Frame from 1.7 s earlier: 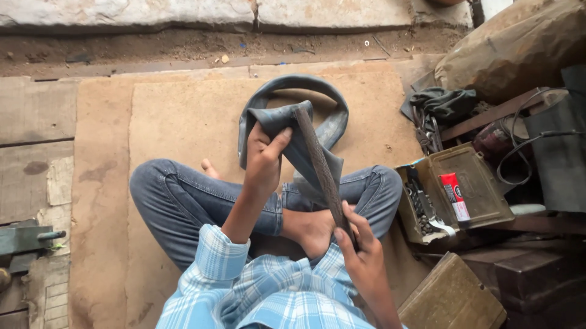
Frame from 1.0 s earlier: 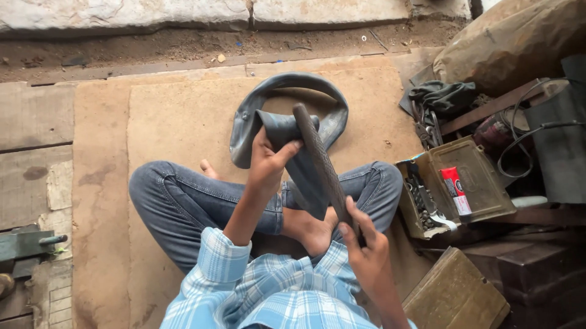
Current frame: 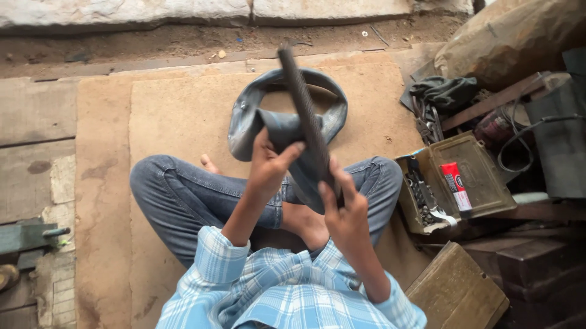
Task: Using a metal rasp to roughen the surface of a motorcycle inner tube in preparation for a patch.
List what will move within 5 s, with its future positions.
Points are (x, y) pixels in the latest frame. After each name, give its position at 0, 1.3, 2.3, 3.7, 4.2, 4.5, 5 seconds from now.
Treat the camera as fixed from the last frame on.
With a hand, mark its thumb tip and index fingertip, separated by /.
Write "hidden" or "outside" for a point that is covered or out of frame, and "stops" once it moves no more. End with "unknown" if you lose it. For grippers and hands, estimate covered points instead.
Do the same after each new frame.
grey rubber inner tube: (286, 126) (284, 125) (286, 123) (293, 134) (294, 141) (290, 134) (303, 144)
long metal rasp: (310, 126) (324, 166) (325, 161) (316, 141) (321, 148) (317, 150) (335, 141)
left hand: (302, 144)/(297, 125) (303, 138)/(305, 126) (287, 130)/(295, 128) (300, 147)/(304, 141) (309, 152)/(316, 147) (296, 143)/(303, 138) (315, 156)/(321, 153)
right hand: (321, 186)/(331, 160) (345, 221)/(345, 197) (347, 211)/(336, 206) (338, 179)/(329, 202) (330, 188)/(323, 209) (337, 190)/(331, 213) (344, 178)/(330, 201)

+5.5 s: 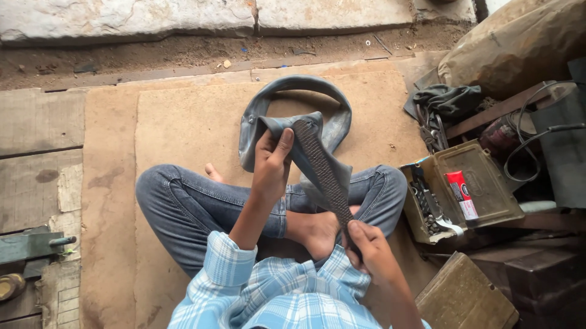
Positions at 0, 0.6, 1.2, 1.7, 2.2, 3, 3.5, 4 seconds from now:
grey rubber inner tube: (293, 126) (298, 139) (298, 146) (300, 146) (287, 124) (297, 138) (300, 148) (301, 161)
long metal rasp: (331, 187) (326, 160) (329, 152) (340, 192) (318, 189) (333, 198) (339, 174) (348, 159)
left hand: (288, 132)/(296, 127) (310, 153)/(311, 142) (316, 168)/(315, 152) (311, 165)/(309, 155) (285, 139)/(285, 126) (309, 153)/(309, 139) (321, 167)/(323, 152) (334, 185)/(338, 174)
right hand: (355, 221)/(347, 242) (346, 195)/(336, 219) (344, 184)/(333, 209) (354, 224)/(348, 245) (341, 224)/(335, 246) (348, 232)/(340, 252) (357, 207)/(350, 229) (361, 181)/(347, 203)

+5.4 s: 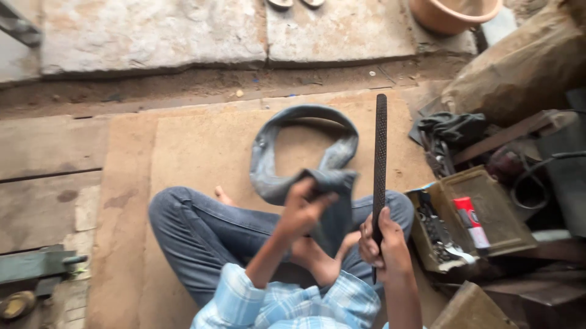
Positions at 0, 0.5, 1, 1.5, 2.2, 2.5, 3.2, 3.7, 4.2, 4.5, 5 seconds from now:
grey rubber inner tube: (311, 177) (307, 168) (297, 160) (311, 175) (316, 187) (298, 162) (302, 150) (308, 171) (315, 183) (313, 173) (300, 145)
long metal rasp: (379, 183) (338, 194) (330, 219) (342, 191) (343, 188) (334, 228) (338, 222) (341, 208) (341, 199) (362, 187) (349, 212)
left hand: (335, 199)/(336, 188) (317, 187)/(319, 172) (307, 177)/(303, 161) (319, 197)/(321, 180) (333, 214)/(338, 202) (302, 177)/(301, 163) (301, 165)/(301, 152) (313, 190)/(317, 176) (321, 199)/(322, 186) (316, 188)/(314, 177) (293, 152)/(285, 134)
right hand: (387, 210)/(370, 233) (355, 229)/(345, 256) (353, 253)/(345, 284) (359, 217)/(350, 247) (358, 209)/(347, 238) (355, 253)/(349, 282) (358, 257)/(351, 286) (359, 245)/(349, 269) (356, 229)/(345, 254) (376, 218)/(357, 245) (366, 248)/(355, 272)

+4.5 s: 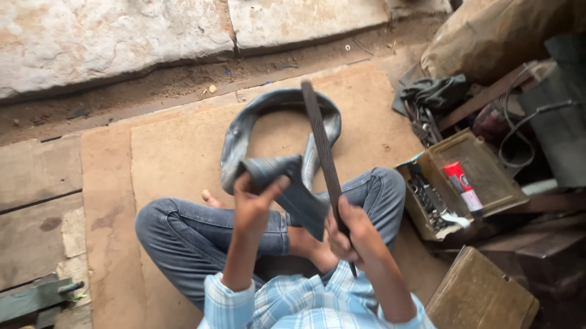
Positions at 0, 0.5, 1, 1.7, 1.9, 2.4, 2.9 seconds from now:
grey rubber inner tube: (280, 166) (261, 140) (274, 156) (273, 150) (286, 175) (279, 166) (273, 153)
long metal rasp: (330, 172) (324, 198) (319, 203) (309, 199) (313, 183) (311, 207) (308, 200)
left hand: (286, 181)/(282, 170) (255, 149)/(244, 132) (283, 170)/(273, 148) (276, 162)/(269, 146) (300, 193)/(294, 173) (288, 184)/(285, 169) (278, 166)/(273, 148)
right hand: (347, 200)/(334, 229) (345, 231)/(338, 255) (339, 232)/(334, 257) (329, 219)/(325, 248) (329, 204)/(324, 230) (330, 229)/(328, 254) (327, 218)/(321, 242)

